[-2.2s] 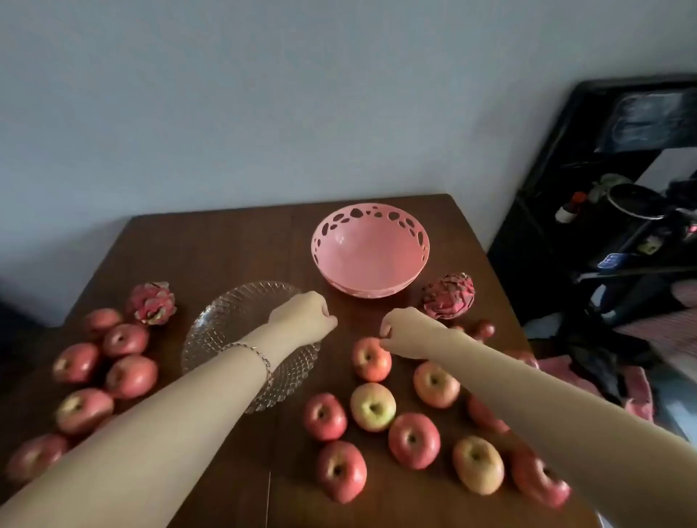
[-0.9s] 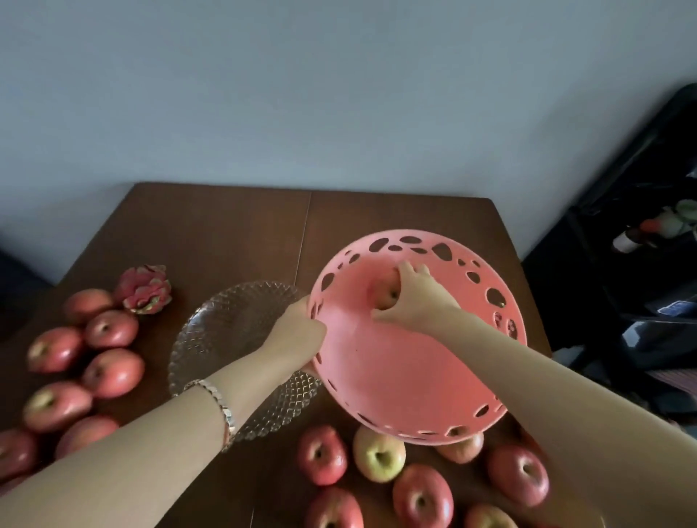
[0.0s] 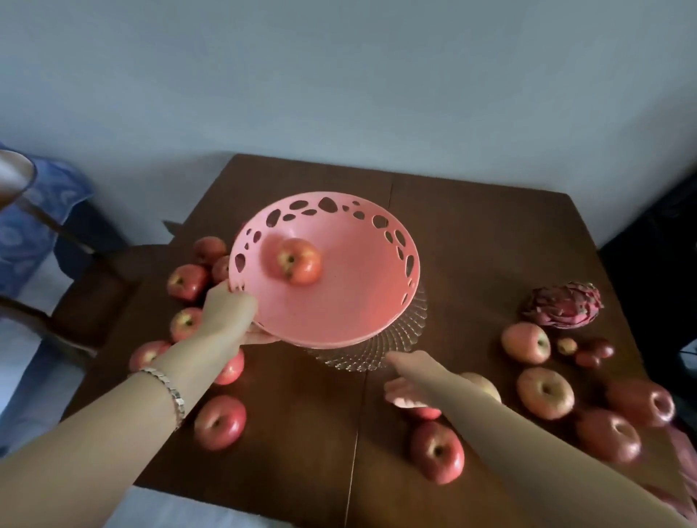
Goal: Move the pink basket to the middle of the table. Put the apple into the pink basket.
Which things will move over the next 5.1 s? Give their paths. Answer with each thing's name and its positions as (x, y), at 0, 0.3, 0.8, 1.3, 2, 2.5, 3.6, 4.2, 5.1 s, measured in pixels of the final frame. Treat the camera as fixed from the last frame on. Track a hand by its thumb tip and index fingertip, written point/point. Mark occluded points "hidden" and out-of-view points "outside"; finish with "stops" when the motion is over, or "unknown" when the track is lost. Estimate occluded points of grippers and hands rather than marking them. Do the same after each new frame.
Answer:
pink perforated basket: (325, 269) (296, 266) (310, 268) (331, 326) (356, 383) (349, 385) stops
clear glass plate: (365, 327) (368, 306) (376, 252) stops
orange-red apple: (298, 261) (284, 253) (298, 253) (318, 305) (340, 351) (328, 356) (328, 356) (328, 356) (331, 349)
deep red apple: (425, 409) (425, 409) (425, 409) (409, 393) (375, 359) (372, 359) (379, 361) stops
red apple: (437, 452) (437, 452) (437, 452) (437, 452) (437, 452) (437, 452) (476, 465) (329, 407) (324, 402)
yellow-green apple: (480, 389) (480, 389) (480, 389) (480, 389) (480, 389) (480, 389) (538, 369) (369, 399) (361, 403)
left hand: (248, 313)/(263, 280) (220, 294)/(237, 267) (239, 292)/(255, 270) (249, 348)/(268, 321) (274, 394)/(298, 375) (275, 389)/(277, 364) (459, 482)/(494, 428) (330, 436)/(342, 371) (329, 374)/(311, 332)
right hand: (387, 365)/(385, 373) (374, 347)/(371, 341) (406, 291)/(402, 295) (397, 414)/(402, 372) (357, 386)/(379, 352) (356, 379)/(373, 327) (516, 360)/(525, 340) (358, 416)/(364, 367) (329, 400)/(362, 382)

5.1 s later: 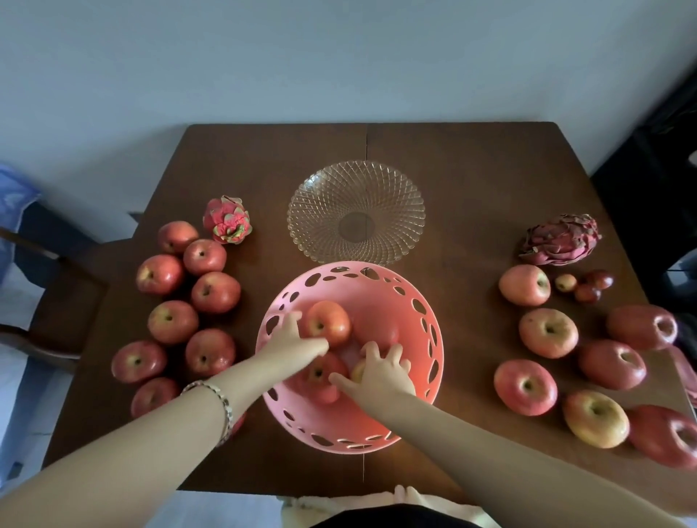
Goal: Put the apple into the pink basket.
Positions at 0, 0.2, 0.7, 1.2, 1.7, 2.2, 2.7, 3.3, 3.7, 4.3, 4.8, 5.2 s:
yellow-green apple: (365, 373) (364, 378) (375, 378) stops
pinkish-red apple: (525, 386) (525, 386) (525, 386) (518, 389) (445, 353) (353, 342) (294, 337) (288, 339) (282, 335) (286, 342) stops
orange-yellow apple: (548, 332) (548, 332) (548, 332) (548, 332) (548, 332) (532, 328) (364, 363) (315, 395) (313, 393) (309, 395) (306, 397) (304, 399)
yellow blushed apple: (596, 418) (596, 418) (596, 418) (596, 418) (596, 418) (596, 418) (596, 418) (596, 418) (596, 418) (612, 420) (548, 402) (359, 407)
left hand: (327, 350)/(301, 308) (347, 341)/(332, 297) (342, 339)/(329, 286) (393, 353)/(397, 312) (454, 389)/(454, 320) (371, 375)/(356, 319) (320, 363)/(289, 321) (314, 352)/(283, 317) (312, 375)/(313, 347) (336, 374)/(327, 363) (335, 366)/(334, 338) (331, 370)/(256, 320)
right hand: (331, 375)/(363, 351) (338, 401)/(365, 353) (364, 394)/(373, 341) (514, 415)/(493, 354) (480, 326)/(477, 312) (517, 345)/(514, 307) (355, 394)/(352, 325) (291, 432)/(315, 364) (289, 435)/(317, 360) (573, 434)/(538, 393) (543, 419)/(535, 370) (341, 441)/(350, 371)

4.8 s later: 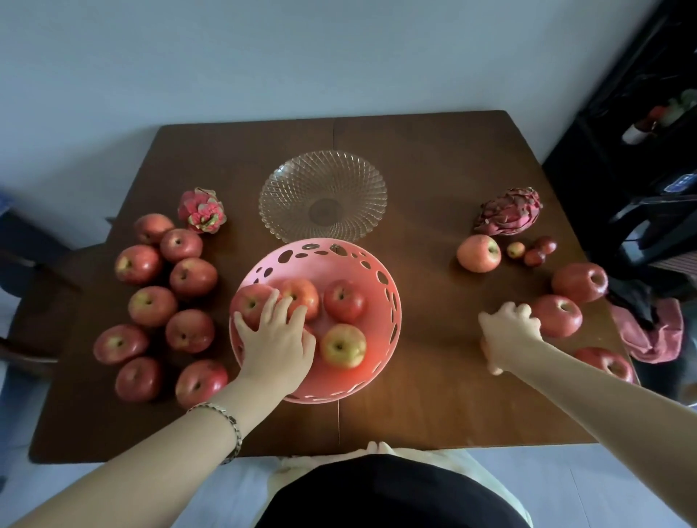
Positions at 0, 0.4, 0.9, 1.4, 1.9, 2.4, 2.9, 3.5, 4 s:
pink perforated basket: (316, 320) (316, 320) (316, 320) (318, 320) (428, 313) (458, 310) stops
orange-yellow apple: (277, 355) (275, 356) (272, 356) (276, 353) (387, 339) hidden hidden (394, 328) (394, 328)
yellow blushed apple: (497, 348) (322, 355) (321, 370) (432, 376) stops
pale pink apple: (478, 254) (478, 254) (478, 254) (478, 254) (478, 254) (478, 254) (494, 237) (482, 347) (488, 350)
left hand: (304, 328)/(304, 306) (300, 331)/(230, 292) (299, 330)/(232, 292) (306, 335)/(240, 288) (412, 323)/(350, 267) (449, 325)/(383, 266) (463, 354)/(408, 272) (515, 348)/(488, 311) (507, 347)/(494, 318)
right hand: (494, 364)/(487, 325) (308, 385)/(316, 329) (295, 375)/(318, 336) (373, 287)/(384, 296) (466, 292)/(487, 299) (523, 265)/(495, 228) (493, 255)/(488, 215) (491, 382)/(466, 310) (551, 333)/(522, 294)

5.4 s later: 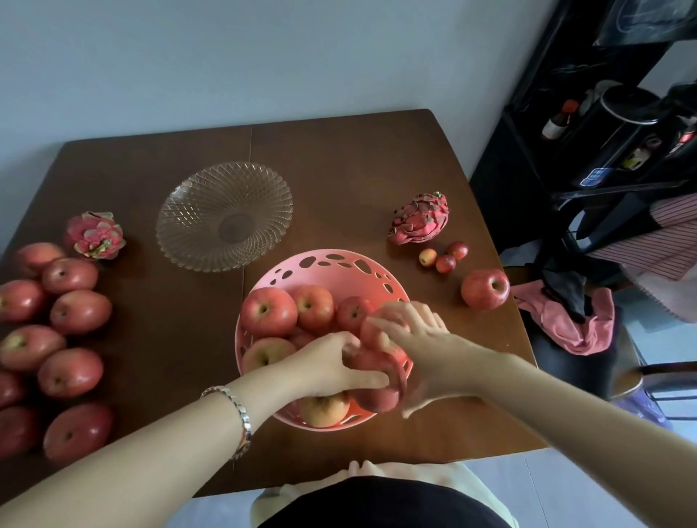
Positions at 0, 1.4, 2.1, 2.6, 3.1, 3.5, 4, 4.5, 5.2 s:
large red apple: hidden (492, 384) (386, 294) (356, 276) (314, 266) (308, 267) (309, 269) (307, 267) (313, 267)
red apple: (485, 288) (485, 288) (485, 288) (474, 288) (365, 248) (351, 264) (348, 280) (350, 247) (354, 271)
left hand: (386, 377)/(365, 342) (396, 360)/(375, 295) (403, 319)/(398, 263) (384, 285)/(359, 258) (332, 287)/(314, 248) (326, 285)/(311, 242) (324, 285)/(311, 237) (321, 288)/(305, 245) (326, 283)/(309, 239)
right hand: (394, 402)/(362, 313) (490, 408)/(459, 354) (398, 303)/(390, 268) (466, 304)/(464, 266) (346, 264)/(362, 220) (338, 289)/(339, 243) (335, 306)/(345, 248) (342, 271)/(352, 224) (340, 294)/(368, 264)

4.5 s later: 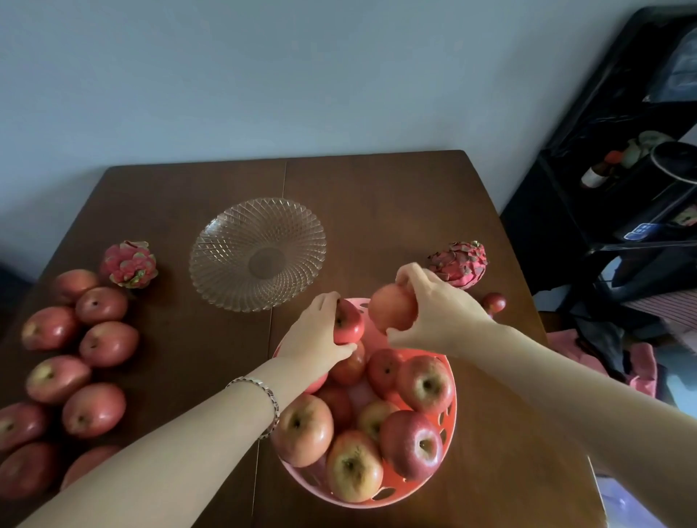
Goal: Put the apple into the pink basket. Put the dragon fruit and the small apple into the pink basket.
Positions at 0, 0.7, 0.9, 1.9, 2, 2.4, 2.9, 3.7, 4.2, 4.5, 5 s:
red apple: (393, 308) (390, 327) (393, 327) (399, 332) stops
dragon fruit: (458, 265) (458, 265) (458, 265) (418, 261) (397, 285) (357, 383) (366, 389) stops
small yellow-red apple: (463, 308) (463, 308) (463, 308) (463, 308) (463, 308) (463, 308) (463, 308) (465, 299) (466, 291) (425, 330) (412, 377)
small orange-red apple: (481, 317) (481, 317) (481, 317) (481, 317) (481, 317) (481, 317) (481, 317) (459, 305) (439, 294) (398, 370) (388, 348)
left hand: (355, 342)/(340, 294) (361, 338)/(345, 288) (379, 350)/(381, 301) (400, 310)/(384, 255) (401, 322)/(375, 256) (379, 387)/(355, 339) (394, 338)/(356, 313) (463, 311)/(473, 304) (452, 307)/(451, 286) (409, 389)/(401, 360) (381, 347)/(393, 333)
right hand: (383, 334)/(395, 282) (375, 351)/(404, 318) (377, 350)/(407, 317) (398, 290)/(413, 240) (378, 318)/(397, 264) (371, 402)/(370, 343) (462, 324)/(461, 295) (487, 296)/(488, 295) (460, 289)/(452, 285) (412, 326)/(417, 326) (406, 383)/(401, 351)

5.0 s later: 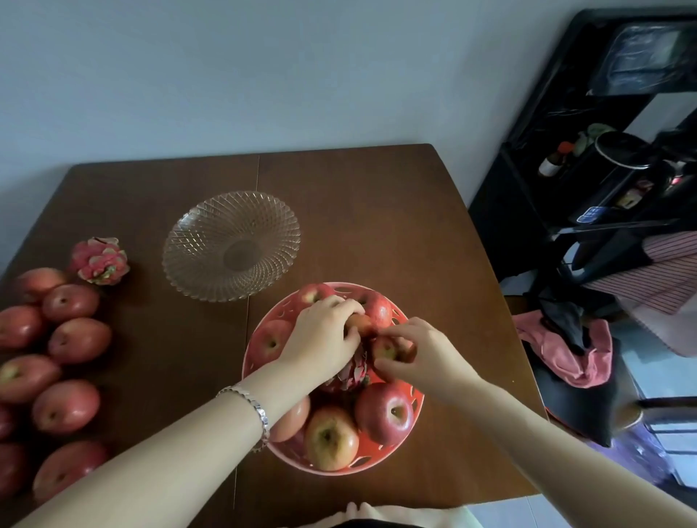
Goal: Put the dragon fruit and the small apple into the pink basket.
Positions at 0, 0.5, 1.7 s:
small yellow-red apple: (383, 349) (375, 375) (375, 375)
left hand: (354, 324)/(364, 310) (327, 357)/(338, 342) (356, 330)/(363, 312)
right hand: (377, 355)/(373, 327) (393, 328)/(391, 324) (375, 349)/(368, 327)

